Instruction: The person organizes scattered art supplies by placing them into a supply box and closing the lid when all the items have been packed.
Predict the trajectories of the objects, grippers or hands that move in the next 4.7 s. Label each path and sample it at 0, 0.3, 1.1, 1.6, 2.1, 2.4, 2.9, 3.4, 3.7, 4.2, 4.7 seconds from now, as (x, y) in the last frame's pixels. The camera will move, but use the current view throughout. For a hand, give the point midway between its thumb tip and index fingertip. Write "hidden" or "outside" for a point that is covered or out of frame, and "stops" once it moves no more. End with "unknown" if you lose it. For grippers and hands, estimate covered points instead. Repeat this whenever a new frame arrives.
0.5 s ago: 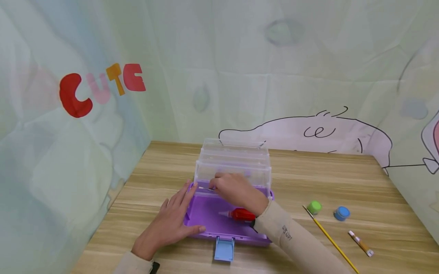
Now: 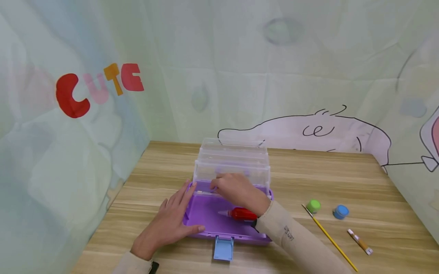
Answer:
light wooden paintbrush: (211, 193) (217, 194) (232, 196) stops
yellow paintbrush: (330, 238) (330, 238) (330, 238) (330, 238) (330, 238) (330, 238) (330, 238) (330, 238) (330, 236) (311, 217) (308, 219)
right hand: (205, 190) (208, 189) (233, 184) (261, 181) (287, 185) (301, 193) (307, 206) (304, 214) (302, 218) stops

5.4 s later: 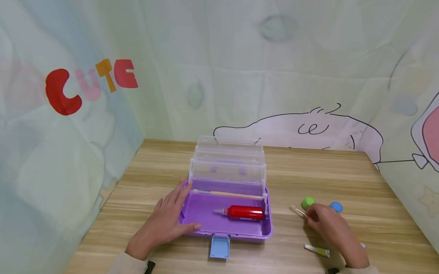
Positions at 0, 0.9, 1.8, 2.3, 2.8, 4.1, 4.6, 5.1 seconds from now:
yellow paintbrush: (307, 216) (310, 202) (312, 195) (306, 188) (302, 185) (285, 180) (275, 179) (264, 179)
right hand: (296, 215) (296, 203) (290, 192) (286, 186) (279, 182) (262, 178) (252, 178) (241, 177)

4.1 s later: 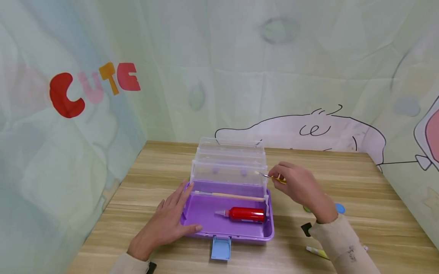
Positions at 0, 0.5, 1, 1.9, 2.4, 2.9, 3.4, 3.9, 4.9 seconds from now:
yellow paintbrush: (283, 181) (273, 180) (262, 179) (246, 181) (235, 181) (223, 182) (216, 185) (211, 186) (207, 188)
right hand: (263, 179) (253, 180) (242, 179) (228, 180) (217, 181) (209, 183) (205, 184) (202, 186) (200, 188)

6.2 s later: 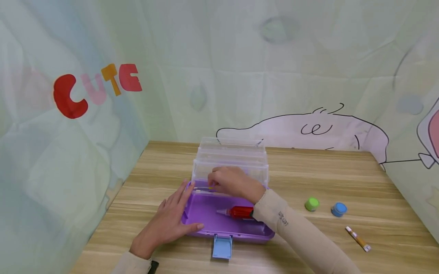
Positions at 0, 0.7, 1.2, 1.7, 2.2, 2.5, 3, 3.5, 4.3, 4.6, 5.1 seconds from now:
yellow paintbrush: (212, 187) (215, 187) (225, 187) stops
right hand: (203, 187) (206, 186) (214, 184) (233, 179) (248, 178) (246, 181) (256, 184) (279, 193) (309, 221) (312, 231) (310, 243)

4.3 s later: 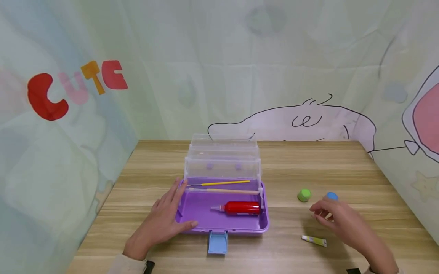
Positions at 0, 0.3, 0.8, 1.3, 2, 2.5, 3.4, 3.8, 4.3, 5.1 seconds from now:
yellow paint tube: (314, 241) (314, 241) (313, 240) (313, 240) (312, 241) (312, 238) (304, 215) (301, 205) (290, 191) (267, 173)
right hand: (302, 213) (305, 222) (303, 234) (301, 239) (299, 239) (300, 236) (293, 215) (289, 205) (279, 192) (258, 175)

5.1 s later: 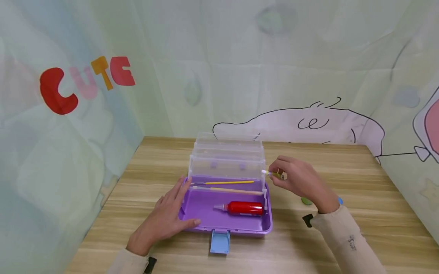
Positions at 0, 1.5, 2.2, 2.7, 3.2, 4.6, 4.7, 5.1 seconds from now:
yellow paint tube: (273, 174) (250, 155) (247, 155) (248, 156) stops
right hand: (262, 176) (239, 159) (237, 159) (239, 159) (240, 160) (244, 157) (248, 155) (266, 162)

